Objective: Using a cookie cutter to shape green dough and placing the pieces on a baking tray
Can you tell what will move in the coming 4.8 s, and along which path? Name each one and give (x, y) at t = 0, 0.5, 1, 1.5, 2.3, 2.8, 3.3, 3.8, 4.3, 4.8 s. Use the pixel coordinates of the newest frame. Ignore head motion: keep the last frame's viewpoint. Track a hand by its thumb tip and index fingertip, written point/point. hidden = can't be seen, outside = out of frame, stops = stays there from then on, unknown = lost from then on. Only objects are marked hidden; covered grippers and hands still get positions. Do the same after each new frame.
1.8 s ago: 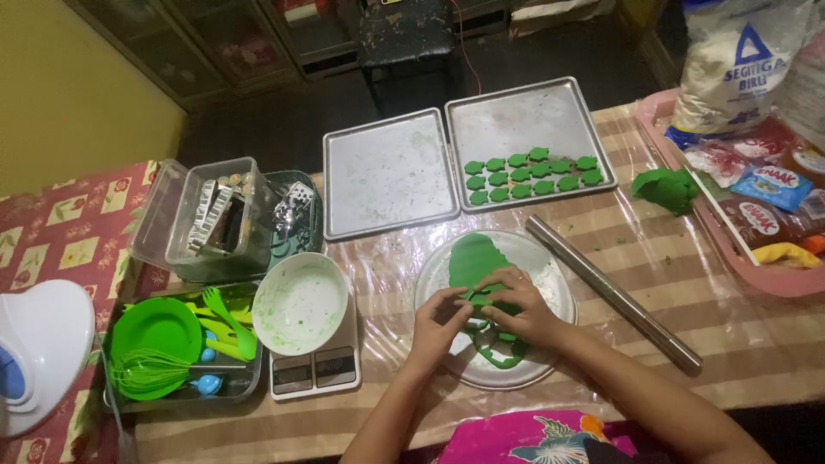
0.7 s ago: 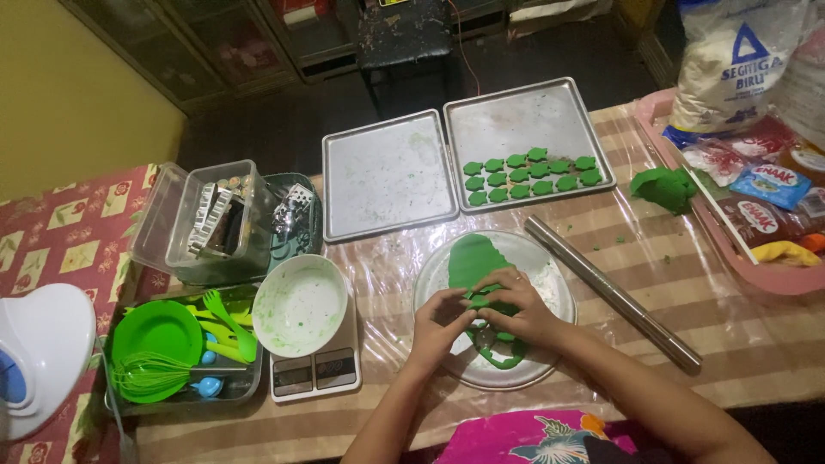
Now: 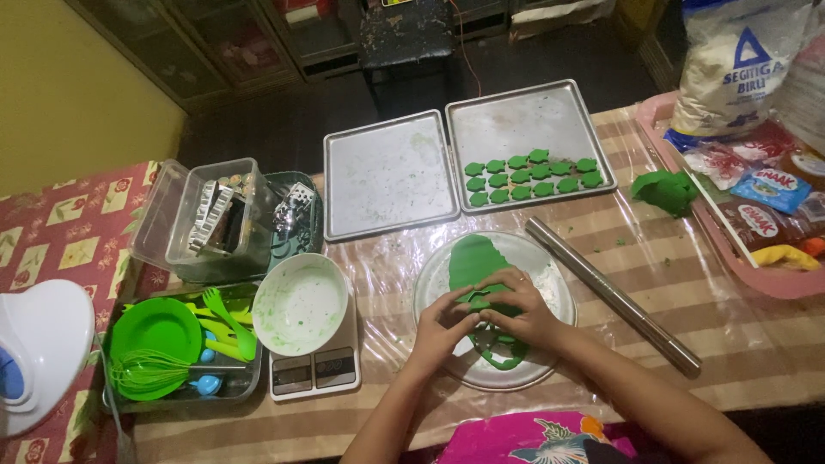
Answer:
left hand: (480, 319)/(472, 287) (481, 319)/(473, 286) (479, 315)/(473, 291) (470, 308)/(472, 292) (477, 314)/(470, 292) (481, 318)/(473, 292) (478, 320)/(474, 294) (482, 321)/(481, 312) stops

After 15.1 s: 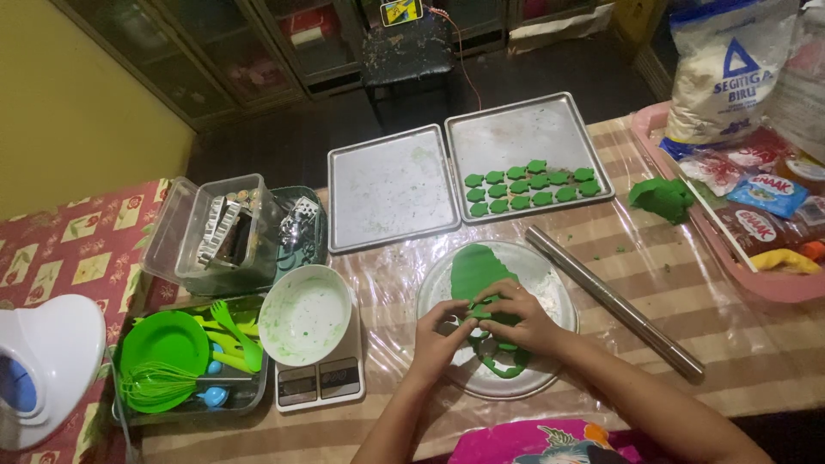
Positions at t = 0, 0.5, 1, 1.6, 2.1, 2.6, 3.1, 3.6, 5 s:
cut green dough piece: hidden hidden hidden (481, 316) (483, 314) (483, 314) (483, 312) (533, 243) (553, 161)
right hand: (478, 324)/(480, 317) (478, 322)/(481, 316) (479, 322)/(481, 317) (480, 321)/(479, 314) (482, 322)/(477, 309) (482, 323)/(478, 313) (484, 321)/(479, 307) (531, 255)/(533, 247) (538, 191)/(536, 177)

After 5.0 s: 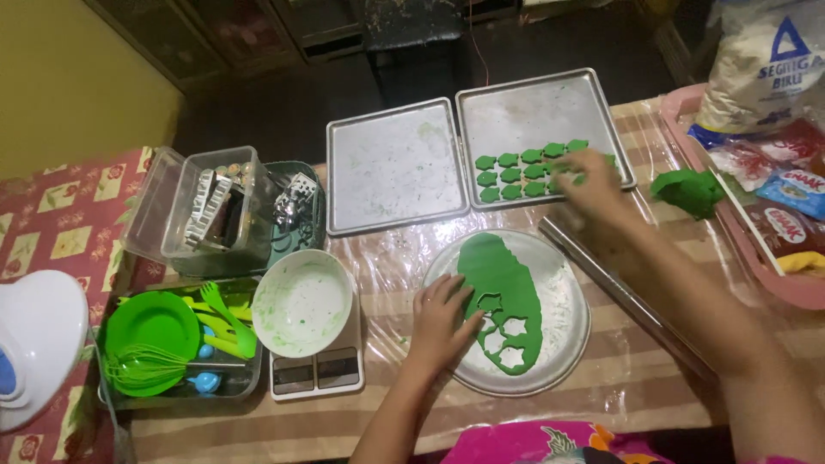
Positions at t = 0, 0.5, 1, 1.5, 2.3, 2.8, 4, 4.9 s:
left hand: (482, 313)/(472, 290) (481, 313)/(479, 298) (485, 315)/(485, 304) (485, 316)/(485, 303) (485, 316)/(485, 303) (486, 316)/(484, 304) (483, 315)/(482, 300) (489, 318)/(489, 310)
right hand: (557, 178)/(556, 163) (504, 320)/(500, 283) (502, 312)/(499, 293) (504, 310)/(501, 291) (510, 306)/(501, 289) (511, 304)/(504, 290) (512, 314)/(505, 294) (512, 311)/(502, 294)

